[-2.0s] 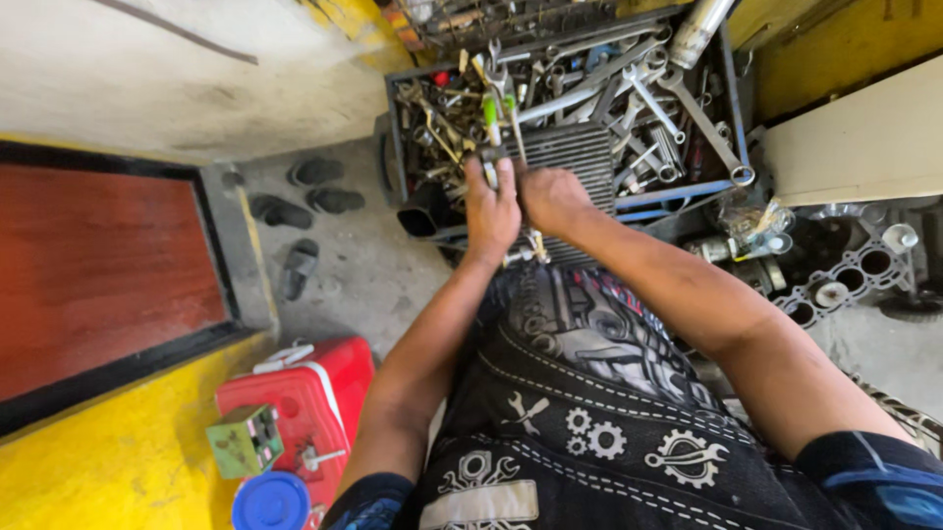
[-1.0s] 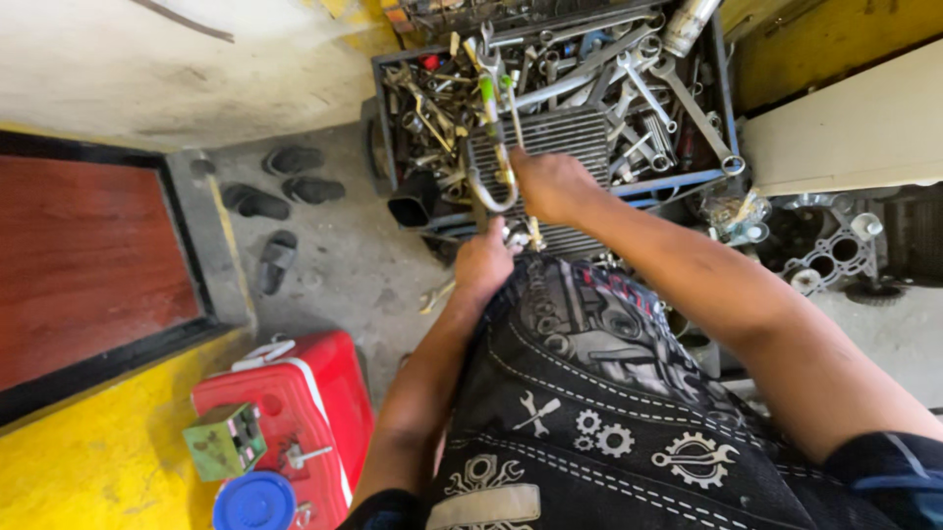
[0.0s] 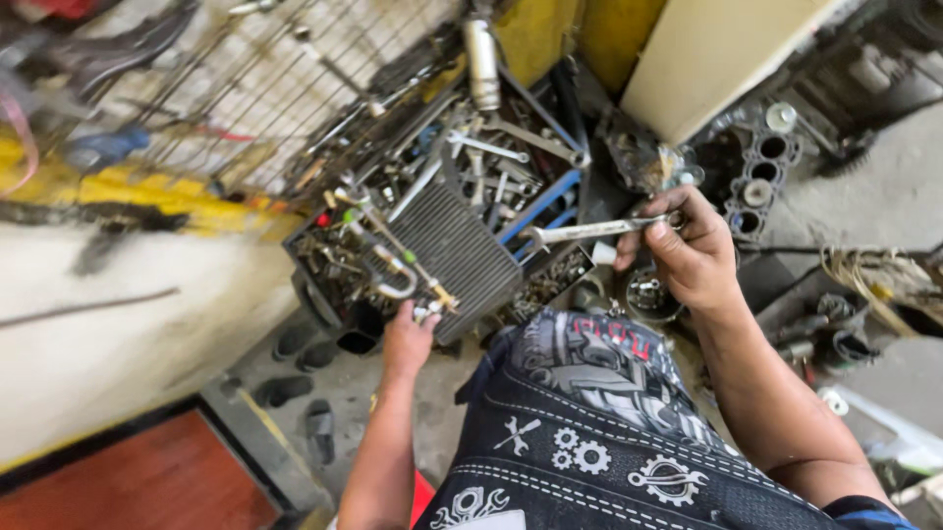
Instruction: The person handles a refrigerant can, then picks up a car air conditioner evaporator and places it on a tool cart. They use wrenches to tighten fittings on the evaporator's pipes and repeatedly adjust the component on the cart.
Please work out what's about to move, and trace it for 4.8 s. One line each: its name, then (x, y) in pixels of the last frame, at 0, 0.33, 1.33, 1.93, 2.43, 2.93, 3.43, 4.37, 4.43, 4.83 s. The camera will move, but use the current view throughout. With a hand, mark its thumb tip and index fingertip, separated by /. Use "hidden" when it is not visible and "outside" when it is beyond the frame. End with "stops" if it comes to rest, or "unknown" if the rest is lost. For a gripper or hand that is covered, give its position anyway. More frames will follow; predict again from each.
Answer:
slim combination wrench: (604, 228) (670, 227) (598, 233) hidden hidden hidden hidden (443, 251) (443, 249) hidden
left hand: (438, 315)/(416, 301) (432, 316)/(411, 309) (437, 312)/(416, 308) (450, 312)/(432, 304) (450, 309)/(438, 307) (444, 315)/(425, 314) (443, 297)/(423, 291) (452, 287)/(434, 284) (450, 286)/(430, 280) (445, 285)/(422, 282)
right hand: (657, 227)/(651, 214) (736, 213)/(710, 215) (621, 236)/(611, 227) (559, 225)/(559, 224) (571, 214)/(576, 208) (506, 147)/(502, 143) (532, 134)/(536, 129) (431, 222)/(447, 221) (423, 221)/(441, 217) (394, 234)/(387, 205)

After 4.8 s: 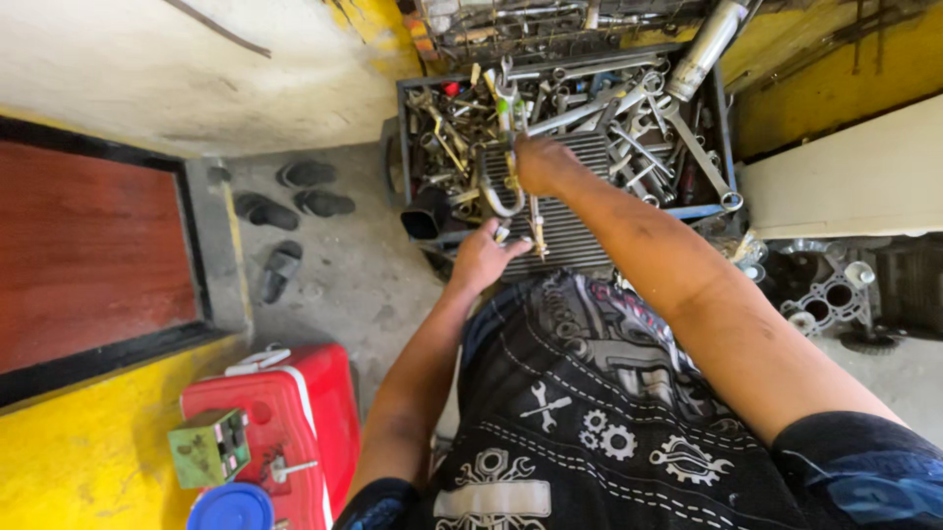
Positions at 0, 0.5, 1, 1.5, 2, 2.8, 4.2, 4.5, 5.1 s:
left hand: (531, 244)/(506, 226) (516, 216)/(502, 214) (509, 138)/(501, 144) (524, 140)/(515, 144) (525, 125)/(495, 111) (546, 140)/(535, 144) (547, 128)/(534, 145) (571, 119)/(540, 83) (516, 73)/(518, 90)
right hand: (514, 166)/(525, 134) (513, 173)/(526, 149) (508, 176)/(522, 140) (504, 193)/(498, 163) (516, 174)/(510, 142) (509, 202)/(509, 172) (523, 196)/(529, 181) (521, 188)/(527, 153) (522, 171)/(523, 150)

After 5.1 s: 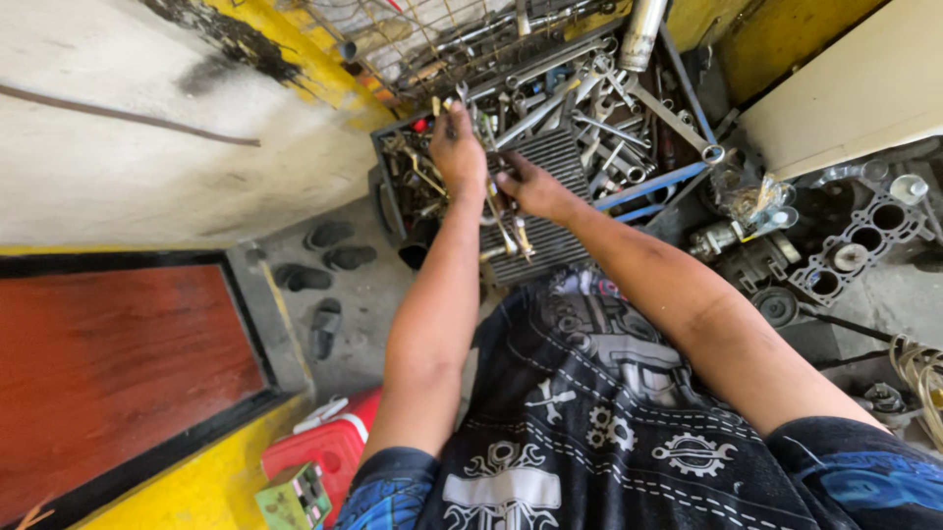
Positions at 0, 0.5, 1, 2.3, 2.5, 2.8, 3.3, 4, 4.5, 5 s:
large silver combination wrench: hidden hidden hidden (510, 197) (507, 194) (508, 194) (514, 189) (530, 183) (539, 192) (543, 185)
left hand: (454, 92)/(465, 106) (462, 89)/(465, 112) (457, 125)/(467, 156) (500, 140)/(504, 173) (498, 133)/(501, 164) (499, 136)/(507, 163) (542, 177)/(525, 156) (532, 189)/(502, 170) (546, 202)/(524, 172) (532, 189)/(512, 176)
right hand: (496, 178)/(495, 157) (491, 175)/(494, 161) (495, 181)/(496, 178) (489, 201)/(496, 187) (487, 200)/(496, 186) (489, 203)/(497, 185) (492, 183)/(488, 163) (533, 153)/(507, 151) (500, 176)/(505, 131) (520, 168)/(504, 126)

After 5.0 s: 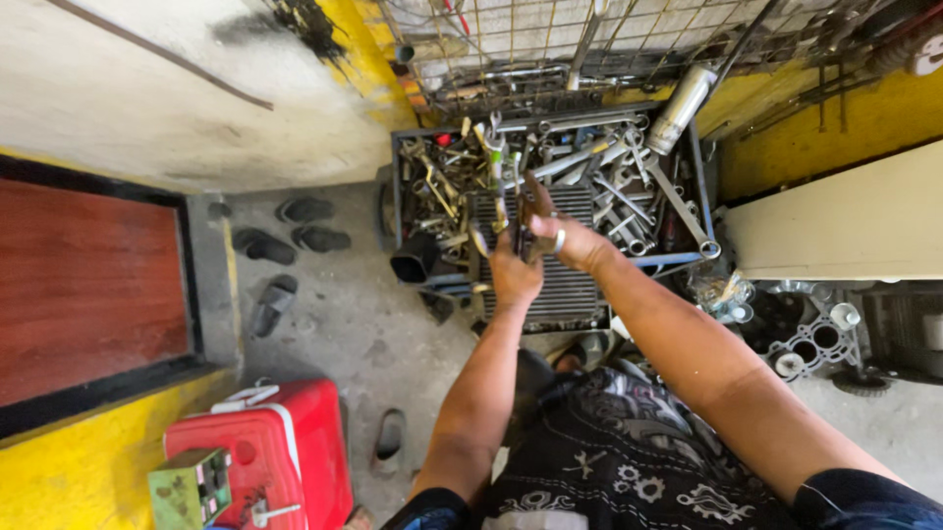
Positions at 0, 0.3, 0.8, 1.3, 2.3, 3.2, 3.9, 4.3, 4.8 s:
large silver combination wrench: (553, 243) (550, 242) (554, 248) (557, 244) (544, 235) (519, 219) (512, 225) (513, 219) hidden
left hand: (539, 241)/(523, 223) (539, 239)/(522, 222) (541, 242)/(520, 227) (543, 238)/(521, 224) (533, 242)/(515, 223) (530, 212)/(515, 198) (522, 224)/(507, 210) (518, 225)/(502, 196) (535, 233)/(523, 204)
right hand: (541, 224)/(527, 175) (539, 222)/(524, 177) (543, 230)/(521, 181) (553, 221)/(534, 174) (561, 214)/(512, 206) (499, 198)/(496, 185) (518, 173)/(498, 193) (536, 201)/(518, 182) (493, 230)/(501, 218)

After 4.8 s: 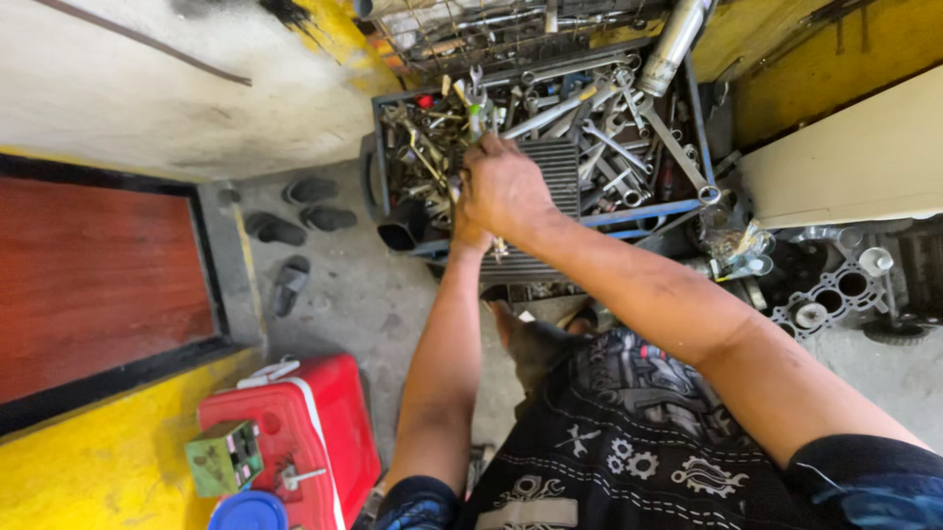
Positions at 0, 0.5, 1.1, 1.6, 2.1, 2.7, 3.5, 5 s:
finned AC evaporator with pipes: (530, 211) (529, 211) (522, 209) (521, 218) (518, 220) (522, 220) (518, 220) (525, 231)
slim combination wrench: hidden hidden hidden hidden (504, 179) (490, 150) (478, 167) (499, 162)
large silver combination wrench: hidden hidden hidden hidden (508, 227) (585, 269) (670, 320) (574, 318)
left hand: (519, 185)/(505, 157) (524, 197)/(500, 174) (528, 194)/(504, 174) (500, 184)/(517, 169) (522, 182)/(515, 187) (501, 159)/(502, 154) (489, 171)/(494, 178) (508, 178)/(496, 173)
right hand: (466, 182)/(476, 169) (498, 206)/(502, 196) (509, 202)/(514, 189) (513, 218)/(523, 205) (528, 224)/(549, 217) (631, 301)/(638, 269) (700, 354)/(711, 326) (606, 357)/(621, 332)

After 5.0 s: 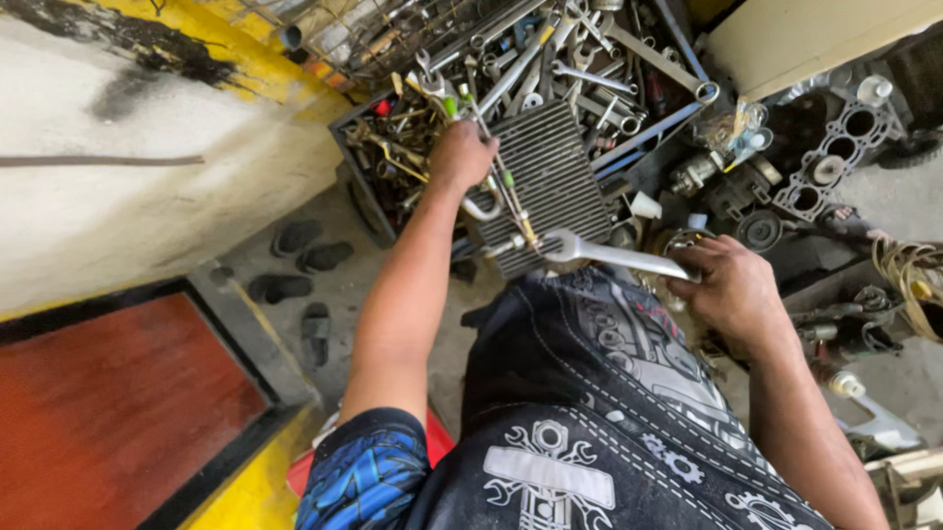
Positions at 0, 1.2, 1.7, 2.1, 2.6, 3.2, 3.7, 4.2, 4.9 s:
finned AC evaporator with pipes: (533, 188) (519, 170) (539, 167) (539, 167) (520, 159) (533, 157) (526, 183) (512, 175) (519, 177)
slim combination wrench: (480, 130) hidden (453, 75) (566, 130) (619, 188) (695, 222) (555, 206) hidden hidden
large silver combination wrench: (626, 258) (649, 222) (705, 203) (655, 88) (631, 65) stops
left hand: (496, 142)/(481, 142) (467, 129)/(457, 120) (460, 88)/(441, 90) (585, 182)/(564, 170) (514, 183)/(470, 184) (497, 177)/(500, 125) (497, 198)/(511, 146) (502, 225)/(492, 175) (515, 218)/(490, 189)
right hand: (669, 283)/(674, 252) (681, 248)/(693, 222) (730, 235)/(741, 219) (645, 148)/(656, 120) (630, 202)/(616, 195) (695, 239)/(696, 221) (566, 225)/(559, 202) (539, 207)/(520, 185) (556, 228)/(564, 213)

